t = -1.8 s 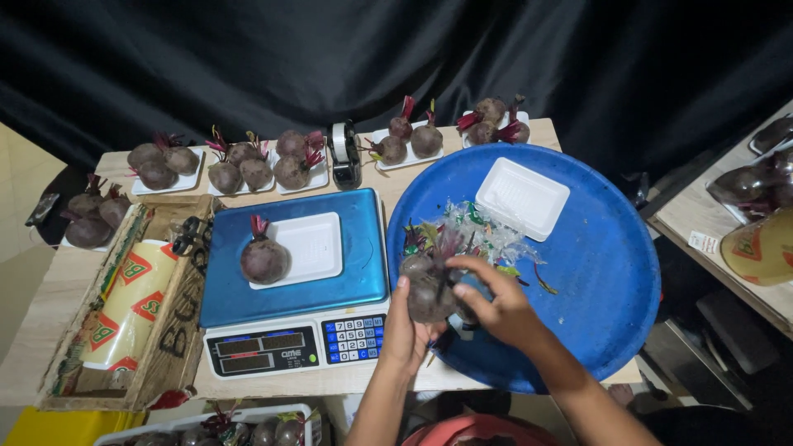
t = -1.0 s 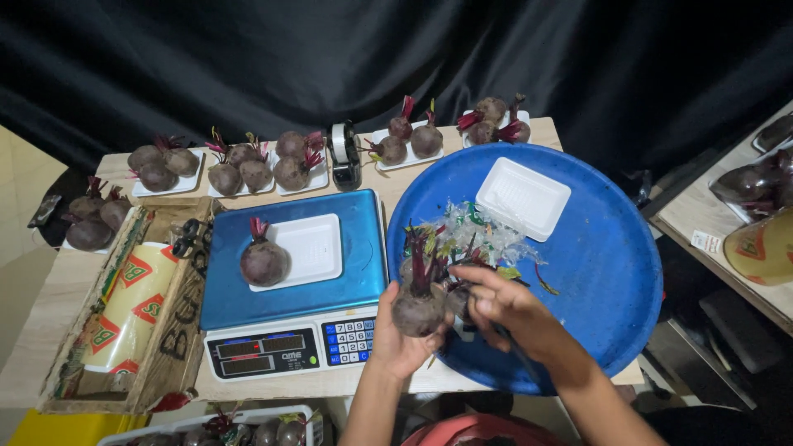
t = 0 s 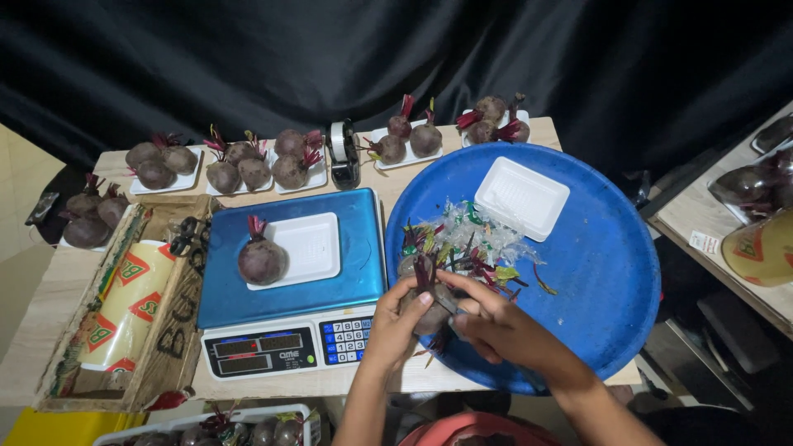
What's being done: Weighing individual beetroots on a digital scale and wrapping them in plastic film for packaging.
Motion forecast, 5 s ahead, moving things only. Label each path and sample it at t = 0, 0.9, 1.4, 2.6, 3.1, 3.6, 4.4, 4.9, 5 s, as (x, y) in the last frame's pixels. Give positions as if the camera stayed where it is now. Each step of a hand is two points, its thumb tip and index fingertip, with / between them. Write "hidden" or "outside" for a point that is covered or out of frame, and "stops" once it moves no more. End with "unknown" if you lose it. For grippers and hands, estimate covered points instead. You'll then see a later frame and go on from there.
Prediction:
beetroot with stalks: (428, 312) (411, 292) (412, 289) (422, 298) hidden hidden hidden (438, 317) (436, 316)
blue utility knife: (471, 317) (459, 310) (461, 304) (463, 304) (458, 298) (456, 298) (458, 293) (490, 280) (493, 282)
left hand: (430, 296)/(432, 280) (429, 295)/(427, 277) (437, 294)/(434, 281) (437, 286)/(439, 271) (442, 287)/(441, 278) (436, 288)/(438, 280) (438, 287)/(438, 280) (430, 283)/(431, 271) (425, 279)/(434, 268)
right hand: (455, 318)/(437, 272) (453, 310)/(444, 267) (452, 303)/(444, 277) (456, 309)/(443, 267) (451, 304)/(445, 276) (446, 299)/(445, 276) (446, 288)/(442, 270) (475, 279)/(480, 259) (481, 280)/(480, 251)

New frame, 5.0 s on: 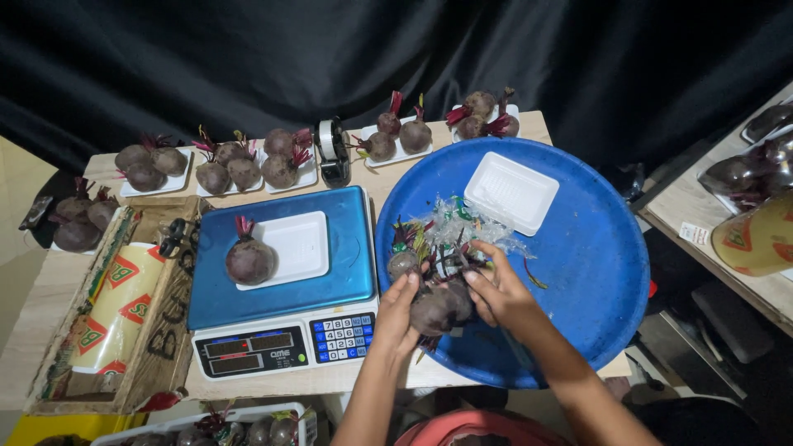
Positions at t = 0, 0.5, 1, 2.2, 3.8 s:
beetroot with stalks: (431, 312) (437, 325) (436, 319) (361, 292) (305, 249)
blue utility knife: (486, 278) (481, 309) hidden (476, 307) hidden
left hand: (418, 276)/(427, 264) (429, 277)/(439, 284) (431, 279)/(440, 287) (333, 257)/(335, 258) (534, 394)/(521, 383)
right hand: (473, 275)/(473, 246) (462, 303)/(443, 272) (454, 293)/(443, 272) (383, 262)/(388, 267) (458, 235)/(468, 239)

